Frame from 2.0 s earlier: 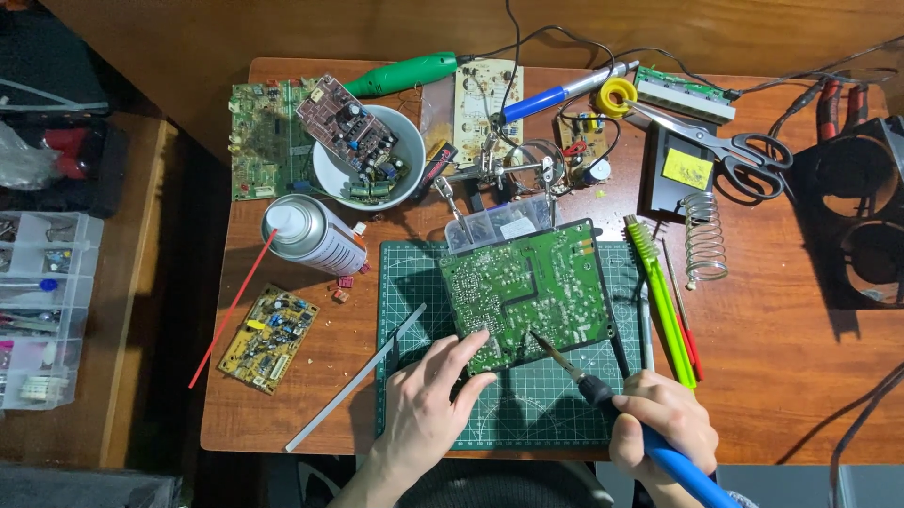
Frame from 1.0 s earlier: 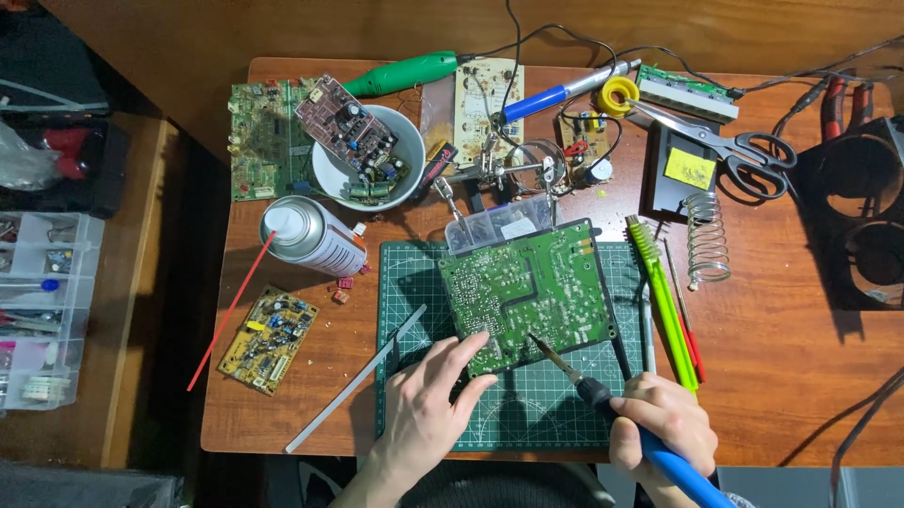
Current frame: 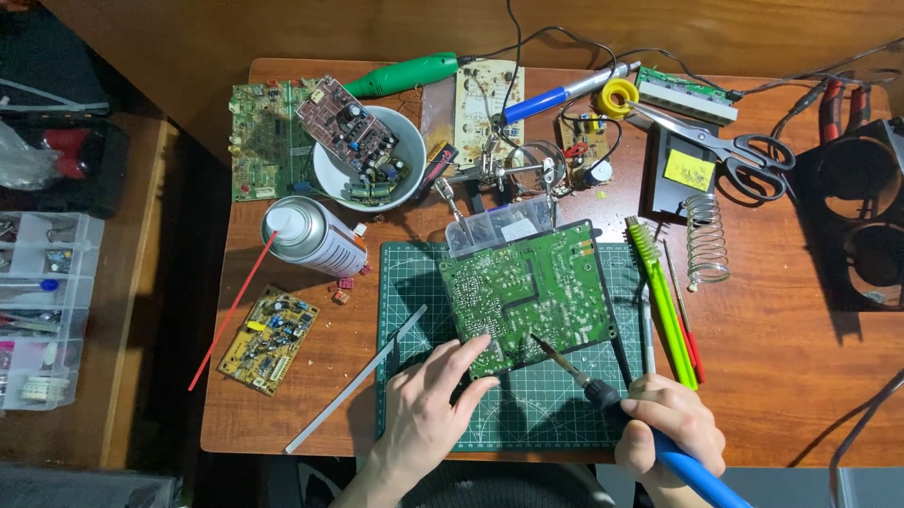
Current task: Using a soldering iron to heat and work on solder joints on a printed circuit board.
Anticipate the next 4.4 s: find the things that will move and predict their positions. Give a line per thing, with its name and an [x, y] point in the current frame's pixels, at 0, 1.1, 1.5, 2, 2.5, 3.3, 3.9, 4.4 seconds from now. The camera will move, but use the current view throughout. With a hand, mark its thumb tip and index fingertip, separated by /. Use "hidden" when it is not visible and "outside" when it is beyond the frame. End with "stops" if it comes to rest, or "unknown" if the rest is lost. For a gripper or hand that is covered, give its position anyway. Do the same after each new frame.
right hand: [636, 422]/[628, 402] [628, 421]/[618, 404] [627, 420]/[617, 405] [627, 433]/[616, 412] [618, 428]/[611, 413] [620, 424]/[612, 409] [626, 414]/[618, 402] [649, 415]/[634, 402]

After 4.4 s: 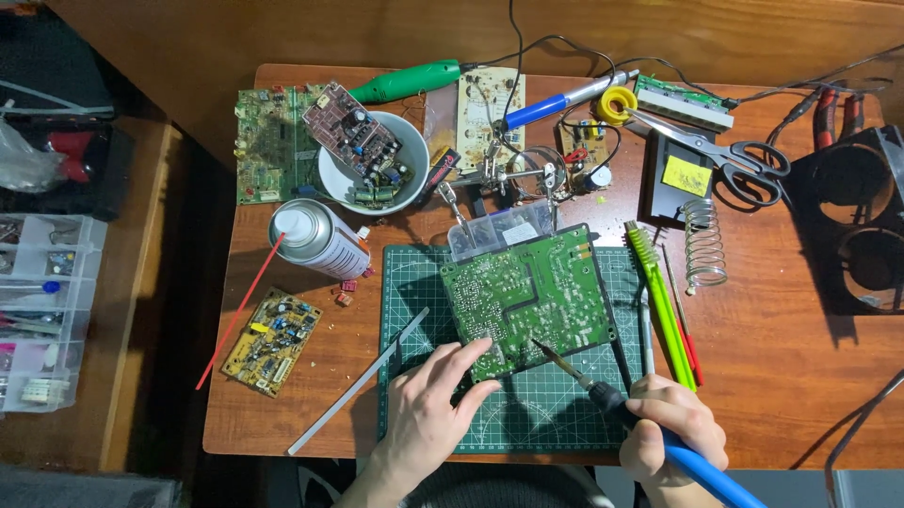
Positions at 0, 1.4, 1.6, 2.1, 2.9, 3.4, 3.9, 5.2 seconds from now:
right hand: [649, 415]/[634, 403] [627, 424]/[616, 410] [624, 427]/[614, 411] [624, 427]/[615, 413] [624, 426]/[615, 411] stops

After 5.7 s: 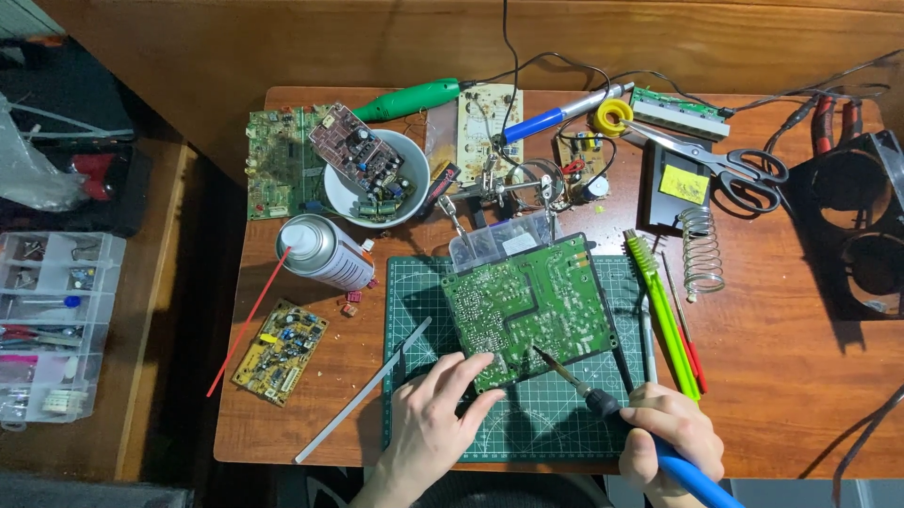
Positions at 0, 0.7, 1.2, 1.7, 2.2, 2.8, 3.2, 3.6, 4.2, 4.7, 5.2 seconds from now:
blue-handled soldering iron: [640, 433] [633, 437] [639, 439] [635, 437] [632, 437] [637, 435] [637, 435] [656, 436] [634, 419] [618, 419] [608, 432]
right hand: [637, 427]/[625, 414] [625, 429]/[617, 420] [631, 429]/[622, 422] [626, 428]/[618, 424] [620, 427]/[614, 425] [630, 431]/[621, 415] [632, 427]/[624, 418] [666, 430]/[650, 421] [617, 408]/[608, 395] [603, 405]/[592, 395] [597, 424]/[585, 419]

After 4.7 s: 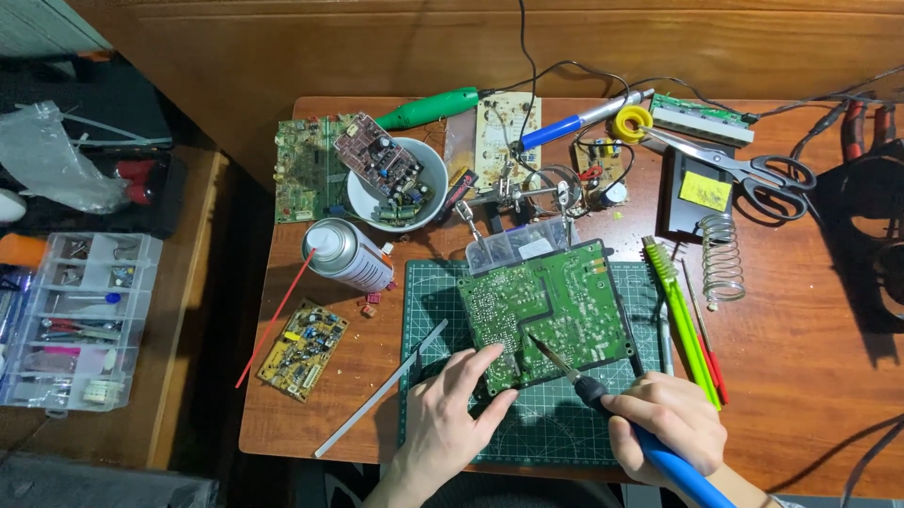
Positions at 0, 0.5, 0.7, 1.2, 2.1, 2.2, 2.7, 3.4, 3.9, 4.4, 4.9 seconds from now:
blue-handled soldering iron: [631, 425] [621, 437] [617, 435] [611, 432] [626, 446] [622, 448] [610, 446] [612, 446] [615, 446] [615, 443] [605, 438]
right hand: [616, 410]/[606, 401] [609, 430]/[598, 424] [597, 421]/[588, 416] [596, 427]/[586, 414] [617, 442]/[602, 434] [612, 443]/[598, 437] [594, 436]/[583, 432] stops

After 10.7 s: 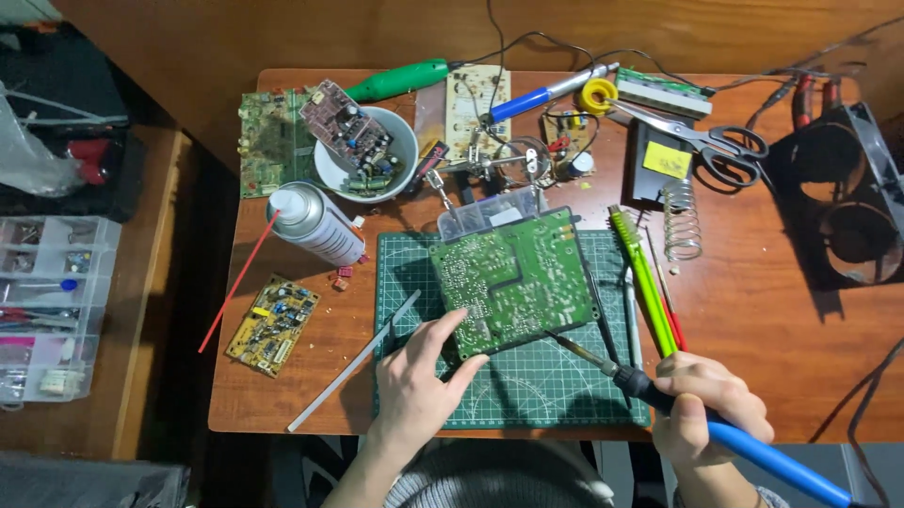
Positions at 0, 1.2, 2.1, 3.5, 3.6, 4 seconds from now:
blue-handled soldering iron: [692, 418] [678, 373] [694, 356] [653, 339] stops
left hand: [486, 354]/[462, 313] [493, 349]/[483, 278] [501, 366]/[513, 257] [500, 357]/[509, 262] stops
right hand: [688, 396]/[673, 385] [651, 349]/[636, 345] [678, 333]/[660, 323] [662, 325]/[648, 325] stops

